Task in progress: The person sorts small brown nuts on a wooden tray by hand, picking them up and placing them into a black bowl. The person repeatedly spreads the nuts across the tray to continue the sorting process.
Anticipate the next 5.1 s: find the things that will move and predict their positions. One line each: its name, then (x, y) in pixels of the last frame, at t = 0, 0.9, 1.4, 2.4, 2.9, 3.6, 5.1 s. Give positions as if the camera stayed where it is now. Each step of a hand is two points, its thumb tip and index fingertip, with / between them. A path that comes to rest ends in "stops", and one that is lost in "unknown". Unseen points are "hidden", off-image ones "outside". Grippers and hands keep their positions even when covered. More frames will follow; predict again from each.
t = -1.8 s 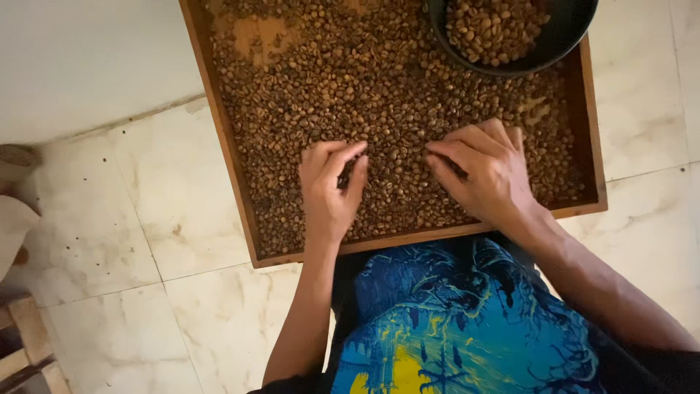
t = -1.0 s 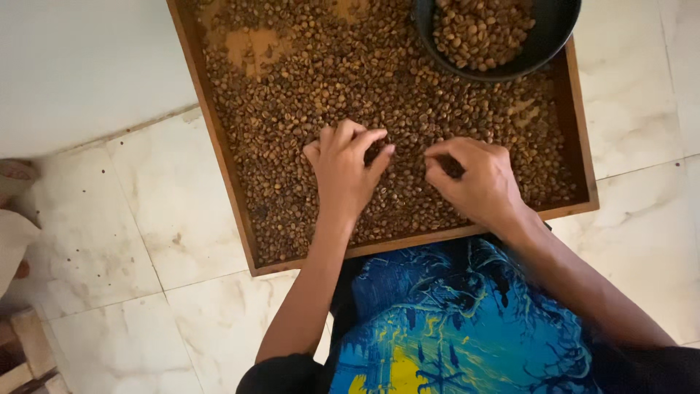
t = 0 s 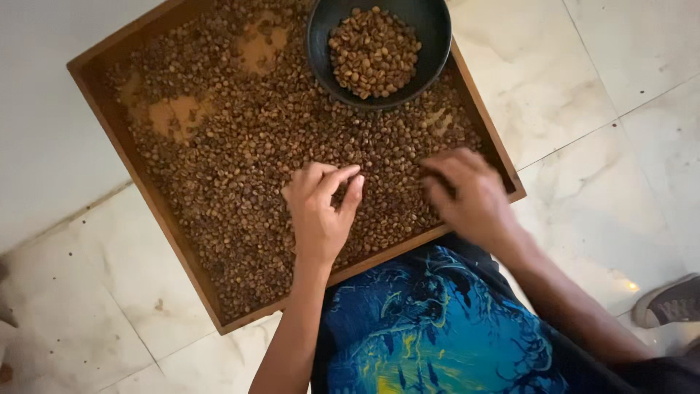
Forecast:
left hand: (361, 177)/(358, 172) (252, 218)/(252, 206) (284, 208)/(256, 181) (281, 202)/(288, 190) (280, 167)/(277, 178) (304, 143)/(304, 143) (244, 190)/(250, 175)
right hand: (430, 181)/(421, 165) (317, 223)/(300, 206) (324, 225)/(312, 183) (316, 179)/(309, 168) (319, 153)/(311, 142) (334, 150)/(321, 147) (353, 183)/(347, 161)

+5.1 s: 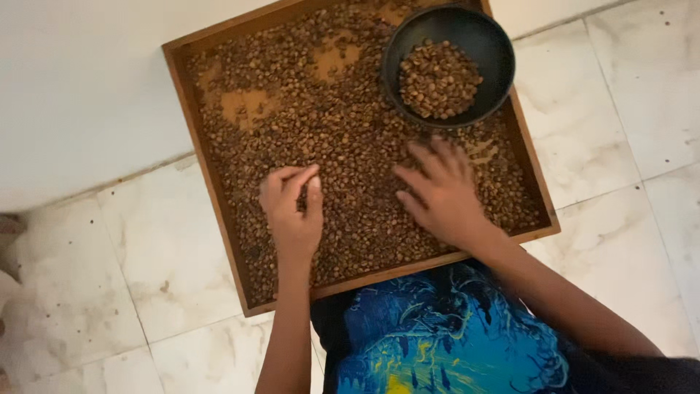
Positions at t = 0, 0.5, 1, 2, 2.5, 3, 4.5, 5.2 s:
left hand: (313, 179)/(318, 167) (356, 198)/(336, 170) (337, 213)/(329, 197) (357, 206)/(356, 194) (308, 161)/(311, 146) (291, 147)/(265, 126) (345, 196)/(346, 189) (373, 178)/(366, 175)
right hand: (401, 192)/(399, 171) (384, 205)/(378, 175) (364, 214)/(356, 198) (391, 199)/(388, 181) (328, 163)/(329, 125) (422, 172)/(429, 142) (378, 185)/(384, 176) (409, 179)/(405, 174)

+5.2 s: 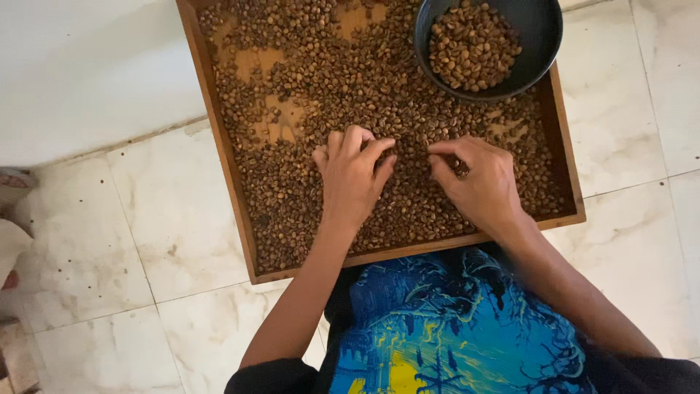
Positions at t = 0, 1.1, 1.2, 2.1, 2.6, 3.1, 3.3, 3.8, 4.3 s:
small brown nuts: (377, 126) (384, 137) (384, 137) (380, 139) (375, 136) (372, 142) (373, 143) (372, 139) (363, 141)
left hand: (393, 151)/(385, 147) (438, 87)/(425, 81) (398, 110)/(390, 102) (337, 161)/(340, 154) (320, 187)/(323, 176) (339, 198)/(340, 189) (356, 202)/(354, 197) (370, 185)/(364, 192) (404, 108)/(399, 98)
right hand: (432, 154)/(428, 149) (509, 98)/(503, 81) (496, 119)/(487, 108) (424, 175)/(423, 158) (406, 178)/(404, 165) (382, 187)/(380, 176) (386, 187)/(387, 180) (409, 178)/(402, 167) (463, 118)/(463, 108)

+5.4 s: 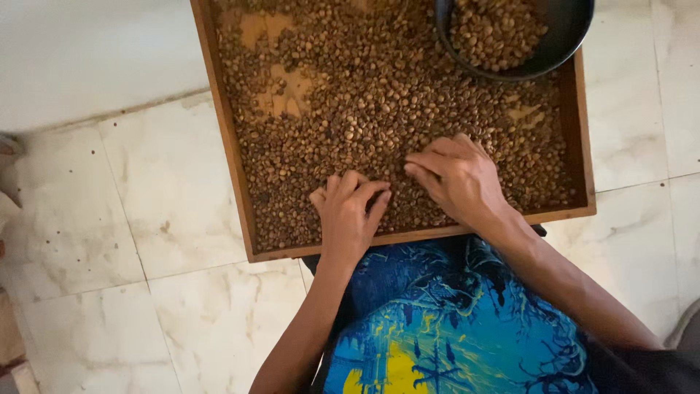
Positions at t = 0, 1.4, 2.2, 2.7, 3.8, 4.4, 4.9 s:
small brown nuts: (388, 120) (401, 106) (401, 107) (397, 111) (386, 110) (399, 106) (368, 110)
left hand: (390, 191)/(385, 190) (363, 125)/(355, 92) (399, 148)/(388, 105) (406, 128)/(401, 85) (403, 176)/(386, 175) (403, 159)/(389, 163) (501, 45)/(489, 29)
right hand: (409, 160)/(411, 158) (353, 177)/(349, 138) (466, 144)/(476, 107) (408, 131)/(407, 87) (424, 171)/(423, 162) (412, 162)/(418, 162) (518, 56)/(530, 28)

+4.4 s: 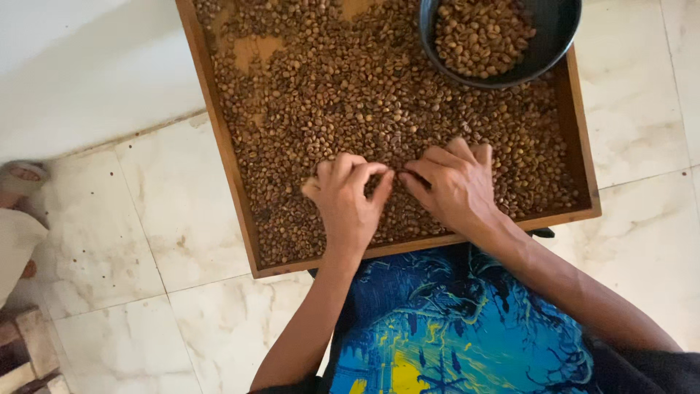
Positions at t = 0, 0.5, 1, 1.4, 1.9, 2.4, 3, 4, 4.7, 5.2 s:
small brown nuts: (383, 120) (350, 128) (374, 118) (378, 116) (361, 125) (369, 122) (354, 121) (364, 126) (373, 131) (383, 129)
left hand: (394, 170)/(380, 175) (475, 57)/(464, 40) (433, 148)/(424, 139) (435, 141)/(424, 142) (477, 48)/(466, 29) (434, 121)/(424, 124) (457, 39)/(451, 25) (294, 156)/(301, 142) (330, 159)/(339, 147) (360, 166)/(372, 154)
right hand: (404, 172)/(411, 171) (497, 63)/(509, 35) (441, 149)/(438, 133) (438, 146)/(441, 136) (515, 47)/(523, 18) (443, 126)/(446, 114) (490, 62)/(498, 42) (396, 169)/(391, 137) (479, 133)/(469, 120) (436, 142)/(427, 142)

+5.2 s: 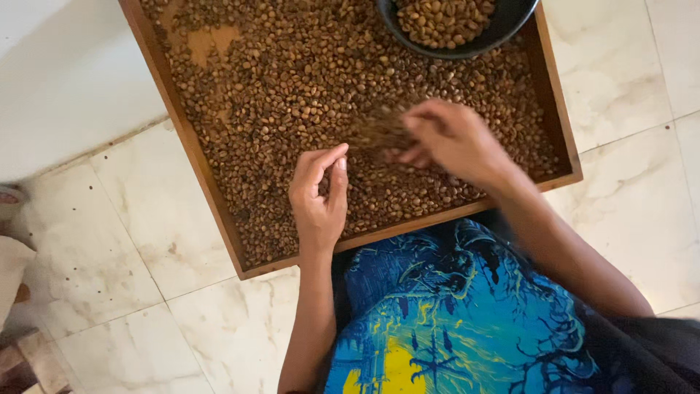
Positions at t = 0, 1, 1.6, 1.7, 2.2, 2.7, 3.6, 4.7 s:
small brown nuts: (355, 115) (359, 117) (349, 117) (349, 114) (344, 114) (341, 107) (338, 99) (342, 109)
left hand: (335, 157)/(346, 143) (357, 161)/(360, 155) (301, 117)/(299, 94) (282, 109)/(279, 83) (265, 115)/(245, 86) (269, 120)/(249, 88) (253, 160)/(256, 137) (322, 143)/(312, 112)
right hand: (412, 123)/(404, 124) (448, 154)/(442, 146) (458, 110)/(465, 75) (430, 115)/(443, 69) (311, 142)/(308, 86) (362, 186)/(362, 158) (316, 170)/(298, 146) (378, 151)/(362, 113)

